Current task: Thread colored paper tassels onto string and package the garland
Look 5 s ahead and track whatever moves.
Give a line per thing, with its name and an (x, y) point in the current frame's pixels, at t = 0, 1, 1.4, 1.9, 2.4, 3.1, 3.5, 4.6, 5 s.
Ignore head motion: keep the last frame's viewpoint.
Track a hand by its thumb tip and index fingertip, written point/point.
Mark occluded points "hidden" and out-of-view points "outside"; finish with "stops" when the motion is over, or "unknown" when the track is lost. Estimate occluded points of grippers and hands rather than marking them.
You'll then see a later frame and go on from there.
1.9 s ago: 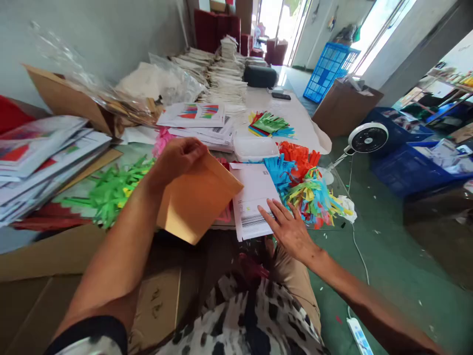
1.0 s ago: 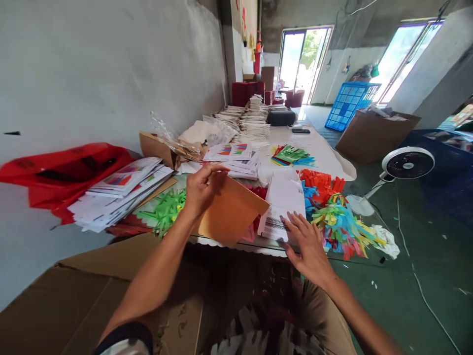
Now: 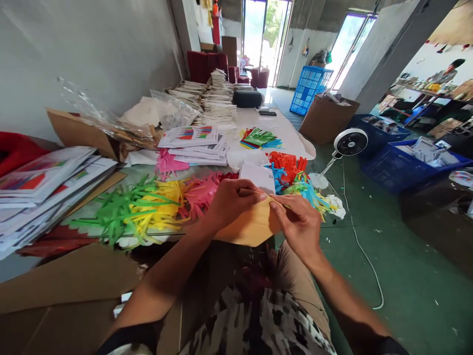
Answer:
brown paper envelope: (250, 223) (249, 228) (243, 244) (200, 218) (201, 215) stops
white printed packaging pouch: (258, 183) (258, 183) (258, 183) (258, 183) (258, 183) (269, 197) (362, 226) (290, 186) (282, 180)
left hand: (270, 199)/(262, 200) (264, 205)/(261, 207) (263, 204)/(258, 204) (226, 181)/(227, 181) (203, 176)/(209, 170) (242, 199)/(263, 197) (319, 210)/(300, 200) (283, 208)/(283, 187) (276, 200)/(274, 193)
right hand: (274, 204)/(271, 198) (275, 215)/(269, 214) (270, 213)/(266, 209) (266, 211)/(261, 206) (258, 228)/(256, 204) (280, 226)/(281, 205) (358, 208)/(364, 188) (281, 211)/(275, 206) (324, 178)/(319, 178)

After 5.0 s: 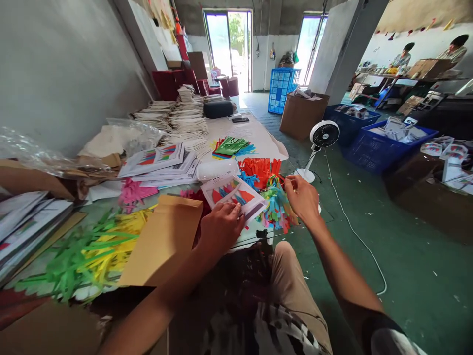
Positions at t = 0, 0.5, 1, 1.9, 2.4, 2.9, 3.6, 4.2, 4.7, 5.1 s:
white printed packaging pouch: (234, 197) (235, 197) (227, 193) (239, 193) (244, 196) (246, 197) (240, 205) (244, 210) (250, 219) (255, 265)
multicolored paper tassel garland: (276, 202) (285, 192) (265, 203) (300, 228) (270, 238) (267, 238) (277, 241) (280, 249) (290, 257) (298, 263)
left hand: (242, 215)/(241, 206) (248, 211)/(246, 207) (245, 214)/(244, 212) (246, 212)/(247, 205) (251, 216)/(251, 212) (251, 219)/(251, 220) (253, 230)/(254, 231) (258, 237)/(261, 234) (269, 251)/(269, 250) (278, 261)/(279, 223)
right hand: (287, 182)/(286, 181) (286, 181)/(291, 173) (264, 223)/(254, 213) (300, 226)/(300, 216) (274, 225)/(273, 223) (273, 224)/(274, 228) (279, 233)/(284, 247) (273, 241)/(276, 247) (285, 245)/(283, 243) unknown

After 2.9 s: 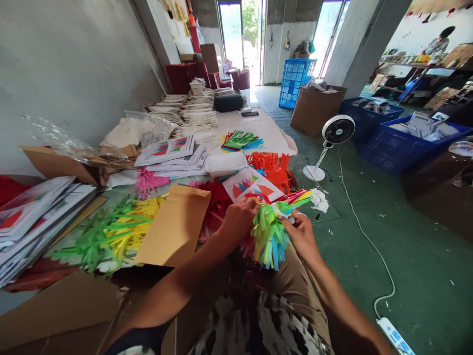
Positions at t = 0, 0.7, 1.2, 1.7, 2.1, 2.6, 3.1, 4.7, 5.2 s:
white printed packaging pouch: (252, 188) (246, 197) (249, 201) (254, 211) (255, 253) (258, 278) (264, 282) (253, 288) (248, 268)
multicolored paper tassel garland: (271, 229) (280, 232) (282, 241) (292, 250) (300, 257) (312, 268) (301, 281) (279, 298) (268, 266)
left hand: (257, 211)/(257, 212) (258, 222)/(259, 223) (263, 229)/(265, 226) (273, 242)/(273, 241) (281, 251)/(284, 215) (281, 282)/(267, 280) (275, 298)/(260, 302) (259, 309)/(250, 308) (251, 288)/(252, 294)
right hand: (278, 216)/(279, 221) (283, 225)/(288, 240) (278, 233)/(280, 239) (289, 237)/(287, 236) unknown

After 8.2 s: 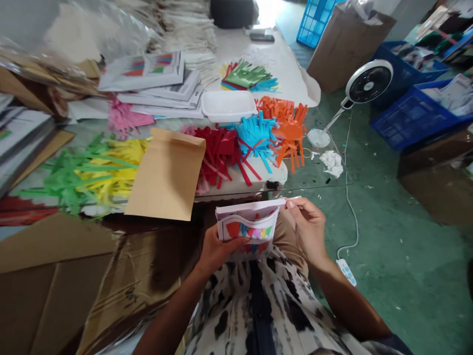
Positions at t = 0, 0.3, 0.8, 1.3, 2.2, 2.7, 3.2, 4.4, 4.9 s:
white printed packaging pouch: (249, 228) (249, 230) (247, 221) (246, 224) (248, 229) (252, 229) (257, 237) (248, 224) (250, 233)
multicolored paper tassel garland: hidden hidden hidden (246, 228) (254, 229) (258, 229) hidden hidden hidden
left hand: (249, 239)/(239, 236) (251, 241)/(241, 238) (247, 233)/(239, 233) (239, 237)/(237, 218) (251, 244)/(251, 216) (252, 249)/(250, 221) (260, 251)/(259, 232) (245, 222)/(236, 215) (248, 237)/(240, 225)
right hand: (289, 204)/(285, 205) (286, 210)/(282, 209) (282, 200)/(281, 202) (285, 222)/(279, 217) (259, 235)/(250, 234) (271, 227)/(264, 229) (281, 240)/(278, 248) (254, 220)/(257, 208) (268, 219)/(280, 197)

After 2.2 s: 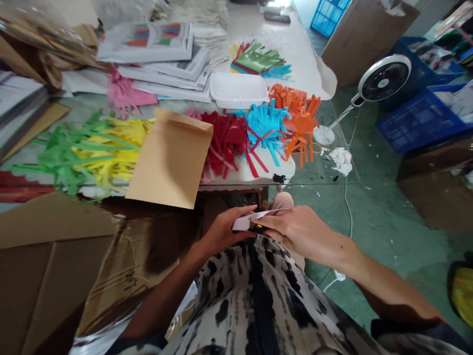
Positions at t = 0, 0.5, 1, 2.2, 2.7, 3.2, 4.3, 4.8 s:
white printed packaging pouch: (253, 221) (258, 221) (262, 229) (253, 216) (254, 225) (257, 230) (253, 235) (255, 236)
multicolored paper tassel garland: (260, 221) (264, 222) hidden hidden hidden hidden (257, 206) (258, 208)
left hand: (255, 236)/(256, 208) (256, 241)/(255, 214) (264, 244)/(263, 225) (251, 214)/(240, 206) (252, 229)/(243, 217) (254, 235)/(245, 221) (233, 194)/(228, 195) (234, 191)/(237, 191)
right hand: (266, 228)/(256, 226) (281, 221)/(273, 222) (286, 234)/(283, 242) (261, 212)/(263, 201) (274, 212)/(287, 191) (280, 214)/(285, 194) (288, 203)/(283, 207) (293, 203)/(289, 201)

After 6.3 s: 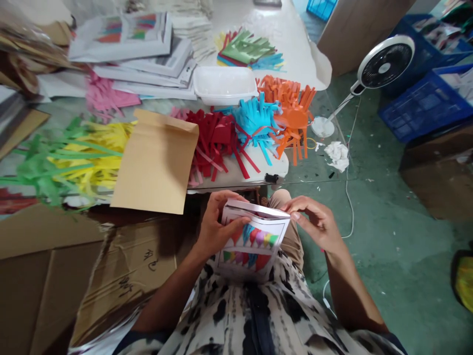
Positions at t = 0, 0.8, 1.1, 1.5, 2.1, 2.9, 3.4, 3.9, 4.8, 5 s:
brown paper envelope: (155, 163) (155, 163) (155, 163) (155, 163) (155, 163) (155, 163) (155, 163) (155, 163) (155, 173) (154, 175)
white printed packaging pouch: (251, 243) (247, 245) (243, 243) (241, 245) (246, 242) (246, 241) (247, 247) (219, 248) (161, 194) (163, 196)
left hand: (250, 220)/(237, 200) (228, 207)/(235, 206) (231, 203)/(229, 205) (236, 219)/(230, 208) (235, 213)/(229, 209) (241, 222)/(243, 213) (244, 234)/(252, 212) (212, 225)/(218, 212) (154, 153)/(153, 143) (157, 152)/(156, 146)
right hand: (293, 216)/(287, 216) (283, 223)/(276, 215) (270, 220)/(268, 210) (264, 219)/(263, 209) (260, 217)/(268, 201) (263, 222)/(265, 196) (259, 235)/(259, 212) (258, 203)/(247, 194) (167, 119)/(169, 123) (169, 121)/(171, 121)

